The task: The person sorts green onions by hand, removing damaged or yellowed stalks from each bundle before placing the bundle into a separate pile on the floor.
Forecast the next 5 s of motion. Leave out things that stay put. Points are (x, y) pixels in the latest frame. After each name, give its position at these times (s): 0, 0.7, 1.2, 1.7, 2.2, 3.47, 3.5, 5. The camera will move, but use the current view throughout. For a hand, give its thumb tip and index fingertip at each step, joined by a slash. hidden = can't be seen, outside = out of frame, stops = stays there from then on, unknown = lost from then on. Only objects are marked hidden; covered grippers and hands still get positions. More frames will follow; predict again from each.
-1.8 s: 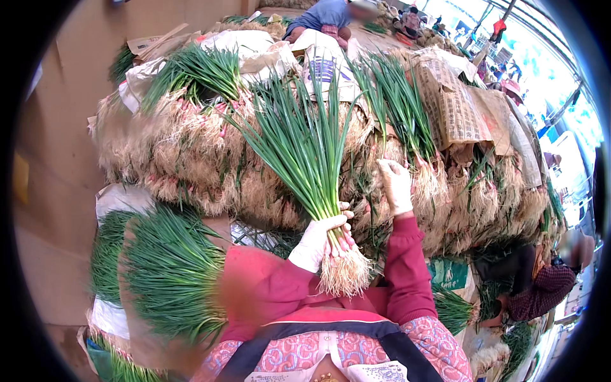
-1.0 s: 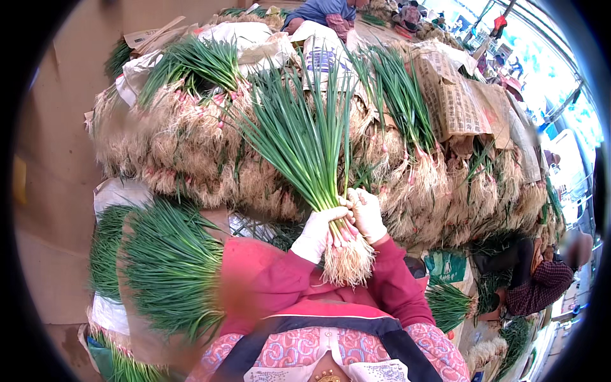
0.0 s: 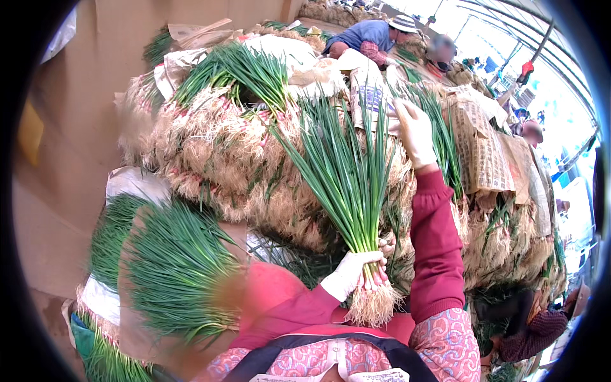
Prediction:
bunch of green onions: (353, 205) (352, 203) (354, 207) (350, 210) (348, 210) (353, 215) (353, 215) (365, 214)
single green onion: hidden (418, 145) (379, 201) (377, 206) hidden hidden hidden hidden
single green onion: hidden hidden (419, 159) (419, 159) (404, 185) (391, 204) (391, 204) (400, 212)
right hand: (398, 104)/(392, 102) (415, 172)/(413, 174) (391, 229)/(387, 225) (388, 217)/(389, 218) (402, 222)/(392, 230) (390, 225)/(379, 226) (391, 226)/(380, 226) (405, 258)/(400, 259)

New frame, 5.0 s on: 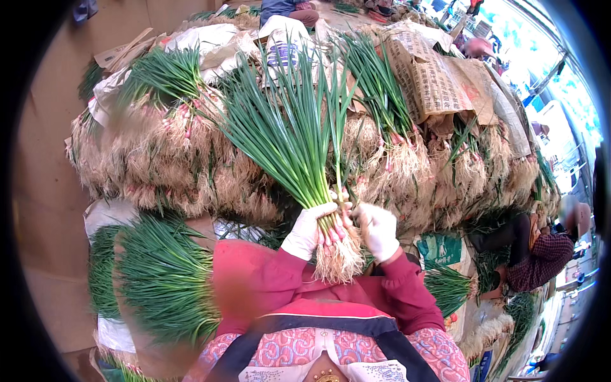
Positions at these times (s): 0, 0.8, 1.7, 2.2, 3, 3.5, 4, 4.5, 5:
single green onion: hidden hidden hidden hidden hidden (377, 115) (361, 145) (344, 158) (339, 163)
left hand: (331, 201)/(343, 194) (328, 207)/(339, 204) (330, 205)/(344, 200) (327, 207)/(335, 204) (329, 208)/(336, 204) (328, 206)/(335, 192) (330, 204)/(334, 193) (332, 212)/(341, 207) (330, 215)/(339, 211)
right hand: (359, 208)/(355, 210) (331, 201)/(341, 208) (354, 203)/(354, 202) (346, 186)/(341, 197) (333, 185)/(333, 190) (372, 138)/(379, 145) (364, 184)/(365, 185) (337, 187)/(331, 186) (343, 184)/(334, 193)

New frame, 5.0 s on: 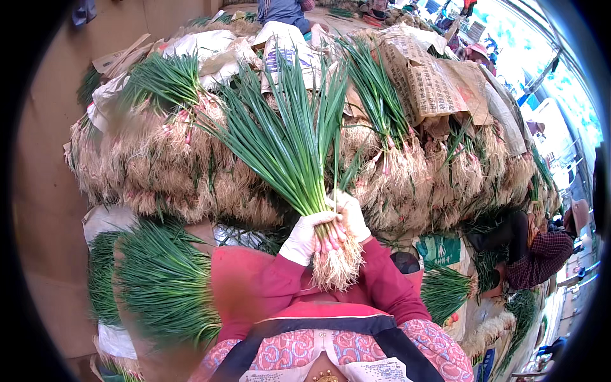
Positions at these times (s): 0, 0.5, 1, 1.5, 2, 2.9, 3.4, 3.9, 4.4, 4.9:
single green onion: hidden (382, 117) (355, 151) (341, 158) (344, 163) hidden hidden hidden hidden hidden
single green onion: hidden hidden hidden hidden hidden (381, 127) (356, 163) (345, 172) (346, 170) hidden
left hand: (329, 218)/(338, 214) (330, 213)/(339, 198) (330, 213)/(337, 202) (326, 215)/(332, 207) (327, 219)/(335, 215) (331, 218)/(338, 197) (332, 214)/(339, 201) (331, 219)/(338, 207) (332, 219)/(336, 207) (326, 217)/(341, 201)
right hand: (340, 188)/(332, 196) (391, 140)/(393, 135) (360, 198)/(359, 200) (333, 186)/(329, 192) (334, 199)/(331, 210) (383, 159)/(389, 160) (360, 203)/(354, 203) (350, 194)/(342, 195) (354, 189)/(349, 196) (414, 139)/(417, 135)

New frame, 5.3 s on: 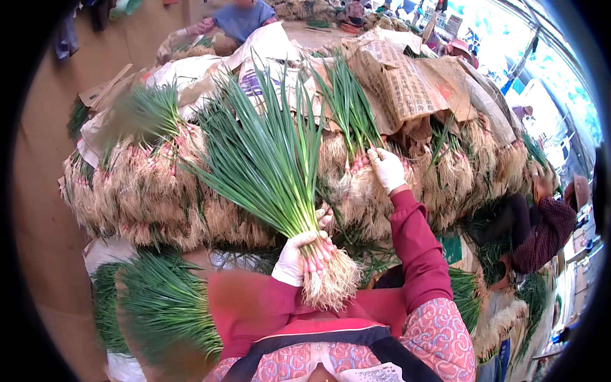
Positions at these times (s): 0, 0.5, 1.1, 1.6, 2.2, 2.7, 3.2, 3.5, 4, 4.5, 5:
single green onion: (365, 122) (371, 125) (373, 149) (322, 180) (320, 183) (320, 185) (316, 188) hidden hidden hidden hidden
single green onion: hidden hidden hidden hidden hidden hidden hidden (351, 134) (333, 172) (314, 190) (316, 188)
left hand: (312, 237)/(323, 213) (311, 236)/(319, 216) (313, 236)/(321, 218) (316, 236)/(323, 221) (310, 241)/(317, 227) (314, 239)/(321, 227) (315, 238)/(322, 230) (315, 237)/(327, 219) (316, 236)/(325, 222) (315, 237)/(324, 225) (307, 241)/(321, 228)
right hand: (372, 150)/(373, 152) (375, 154)/(382, 156) (379, 185)/(377, 190) (327, 208)/(321, 217) (323, 204)/(317, 210) (316, 212)/(313, 212) (332, 209)/(341, 216) (361, 155)/(365, 153) (350, 207)/(352, 208) (333, 232)/(337, 235) (322, 210)/(316, 214)

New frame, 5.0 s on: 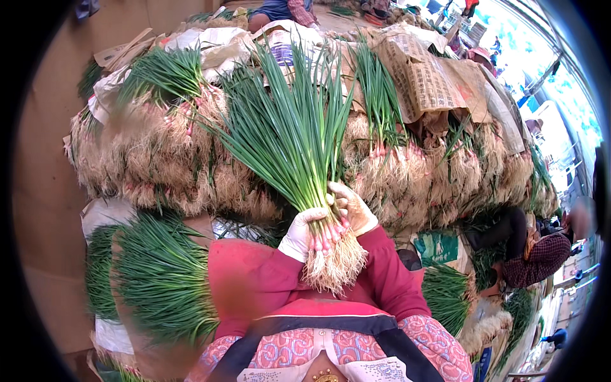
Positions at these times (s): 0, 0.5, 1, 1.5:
left hand: (320, 212)/(334, 201) (326, 210)/(332, 201) (330, 210)/(345, 195) (326, 209)/(337, 195)
right hand: (337, 183)/(330, 187) (335, 171)/(330, 179) (381, 138)/(387, 140) (402, 142)/(395, 146)

